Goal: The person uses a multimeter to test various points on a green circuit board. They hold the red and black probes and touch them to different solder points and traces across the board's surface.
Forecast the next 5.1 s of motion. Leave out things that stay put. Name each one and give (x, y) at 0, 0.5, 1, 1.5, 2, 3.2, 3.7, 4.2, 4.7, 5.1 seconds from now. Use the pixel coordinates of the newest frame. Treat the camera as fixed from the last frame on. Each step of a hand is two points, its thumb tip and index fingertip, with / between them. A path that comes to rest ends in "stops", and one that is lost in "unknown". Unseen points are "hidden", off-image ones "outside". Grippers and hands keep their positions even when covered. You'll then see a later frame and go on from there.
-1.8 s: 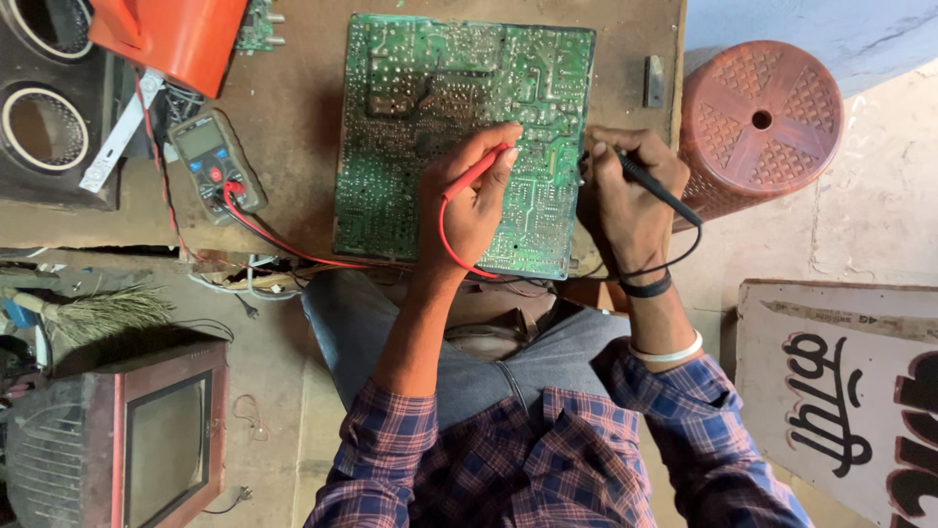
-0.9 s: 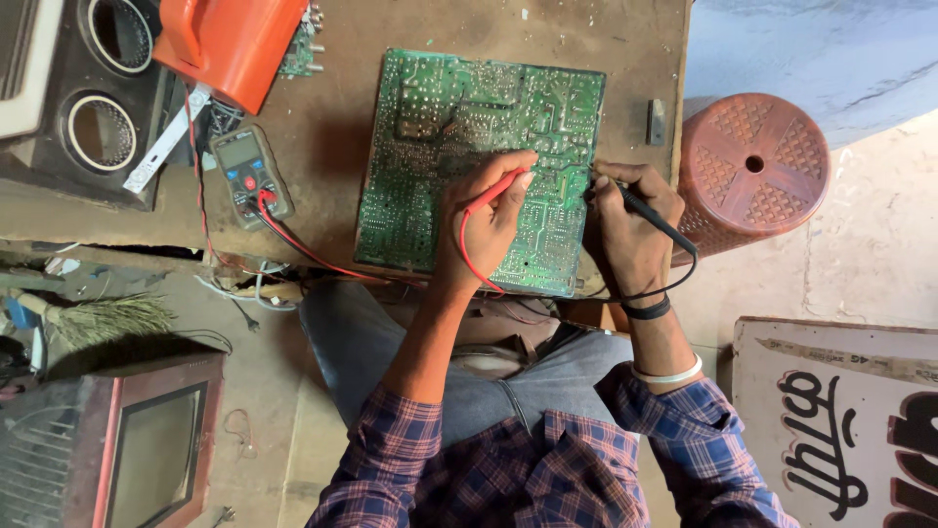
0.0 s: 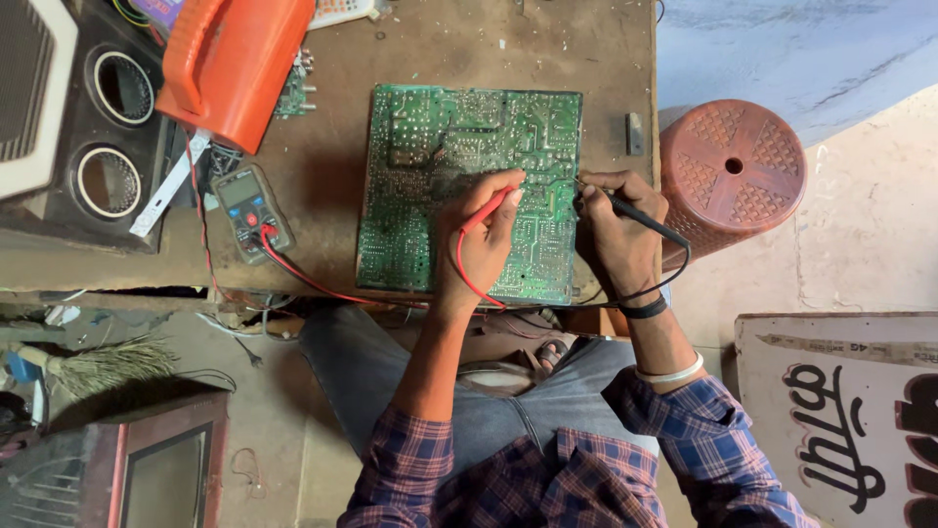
black multimeter probe: (643, 220) (638, 218) (638, 219) (635, 218) (635, 223) (626, 231) (637, 227) (643, 225) (637, 229) (625, 229)
right hand: (592, 189)/(588, 179) (588, 192)/(585, 181) (593, 192)/(587, 181) (591, 187)/(586, 177) (588, 193)/(582, 180) (615, 204)/(578, 186) (635, 189)/(598, 167) (645, 187)/(605, 165) (629, 182)/(591, 164) (592, 195)/(595, 192)

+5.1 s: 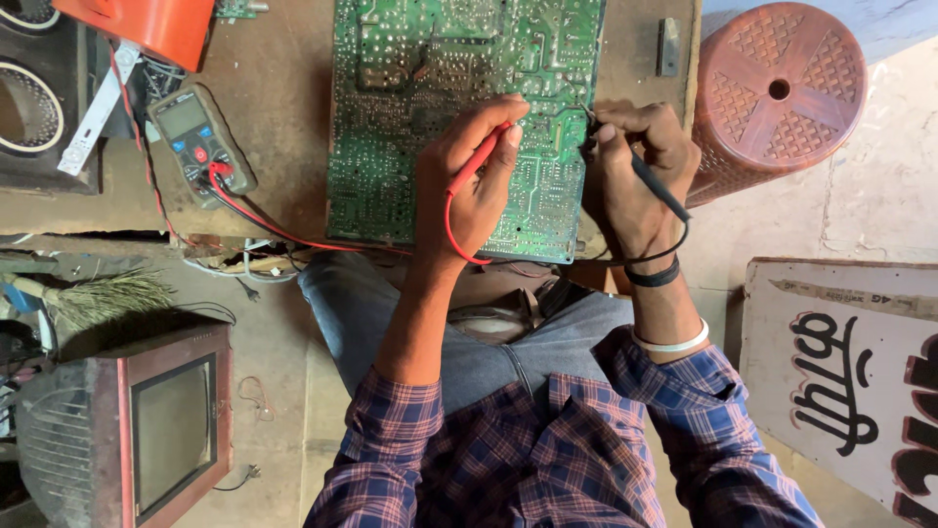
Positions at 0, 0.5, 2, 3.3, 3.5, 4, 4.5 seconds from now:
red multimeter probe: (476, 158) (479, 158) (478, 178) (475, 166) stops
black multimeter probe: (646, 175) (660, 174) (605, 196) (688, 118) (685, 119) (686, 122) (690, 105)
left hand: (516, 127)/(518, 104) (516, 128)/(518, 106) (532, 155)/(526, 149) (521, 136)/(517, 115) stops
right hand: (610, 130)/(614, 126) (619, 120)/(616, 125) (540, 195)/(569, 157) (632, 103)/(621, 102) (626, 102)/(614, 108) (629, 105)/(617, 106) (627, 95)/(619, 93)

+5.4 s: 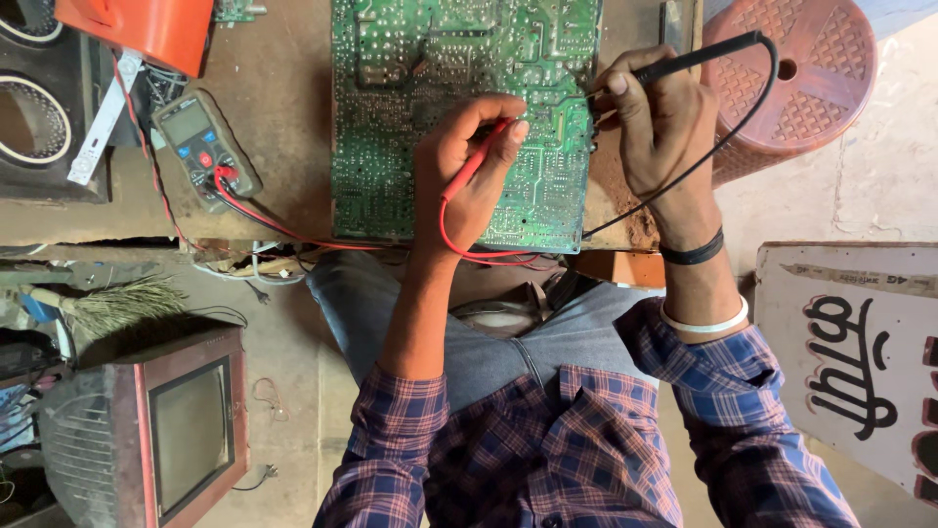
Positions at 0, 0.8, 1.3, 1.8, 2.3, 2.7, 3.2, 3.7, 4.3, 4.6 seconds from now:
black multimeter probe: (683, 62) (693, 64) (686, 59) (695, 59) (691, 55) (690, 55) (687, 49) (702, 49) (696, 52) (688, 57)

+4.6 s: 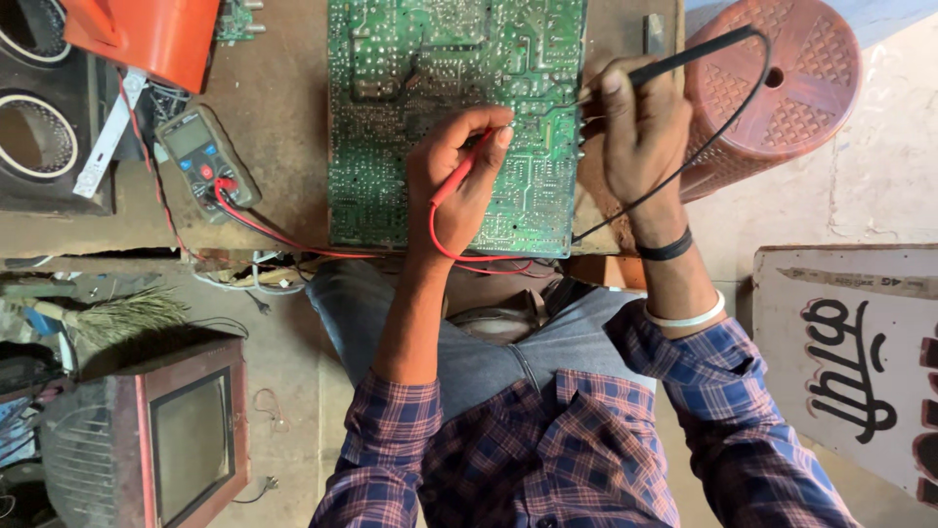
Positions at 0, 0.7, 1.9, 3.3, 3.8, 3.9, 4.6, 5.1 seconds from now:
red multimeter probe: (463, 170) (457, 173) (460, 170) (481, 163) stops
black multimeter probe: (674, 62) (670, 73) (671, 95) (668, 109) (670, 111) (671, 109) (673, 113) (637, 126)
left hand: (508, 131)/(504, 113) (506, 137)/(504, 119) (488, 140)/(477, 113) (511, 151)/(509, 131) stops
right hand: (615, 70)/(607, 75) (628, 82)/(616, 88) (615, 89)/(601, 100) (606, 103)/(597, 113) (611, 101)/(600, 108) (610, 99)/(600, 108) (612, 104)/(601, 111) (578, 118)/(575, 115)

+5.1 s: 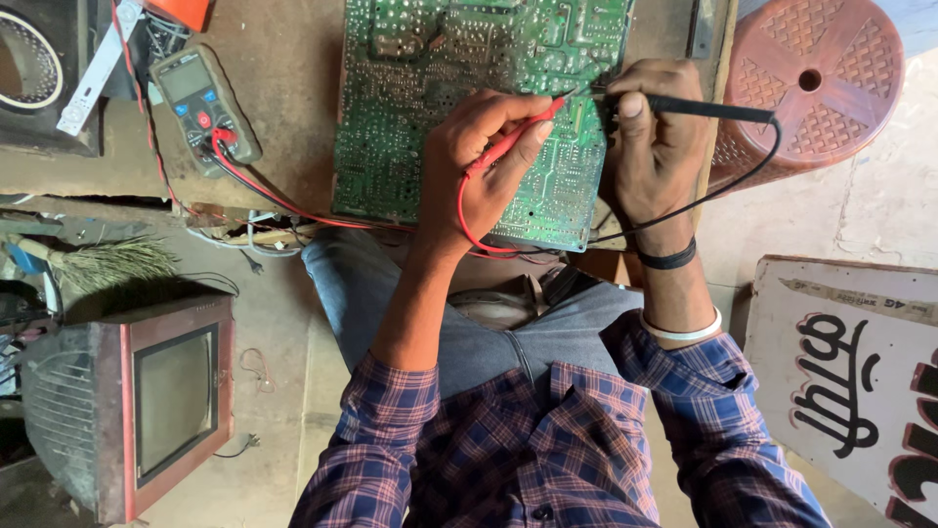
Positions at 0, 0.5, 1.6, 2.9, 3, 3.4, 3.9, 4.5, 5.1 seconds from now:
black multimeter probe: (689, 107) (697, 101) (701, 100) (720, 89) (728, 88) (722, 93) (728, 104) (702, 137) (667, 136)
right hand: (626, 92)/(619, 89) (630, 87)/(625, 89) (635, 84)/(629, 91) (664, 79)/(646, 88) (667, 79)/(650, 88) (664, 77)/(646, 89) (664, 76)/(662, 83) (654, 96)/(636, 85) (620, 91)/(636, 77)

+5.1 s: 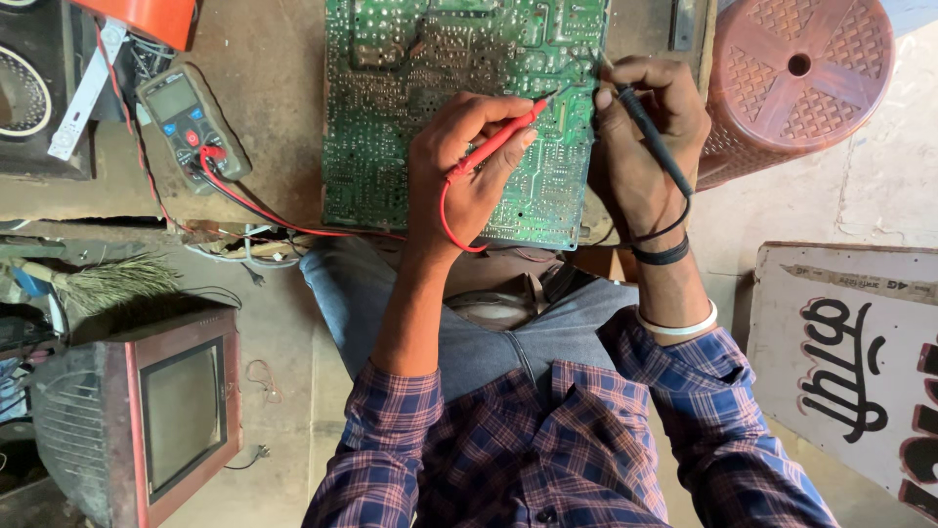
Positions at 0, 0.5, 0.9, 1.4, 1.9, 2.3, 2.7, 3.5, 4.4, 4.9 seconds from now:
black multimeter probe: (649, 132) (707, 117) (706, 116) (704, 115) (703, 113) (662, 134) (649, 123) (641, 118) (639, 123) (632, 130)
right hand: (600, 89)/(616, 74) (646, 74)/(629, 74) (646, 76)/(623, 75) (645, 74)/(621, 76) (643, 74)/(621, 76) (637, 85)/(610, 68) (610, 83)/(621, 76) (603, 88)/(616, 75) (599, 89)/(617, 76) (588, 104)/(602, 87)

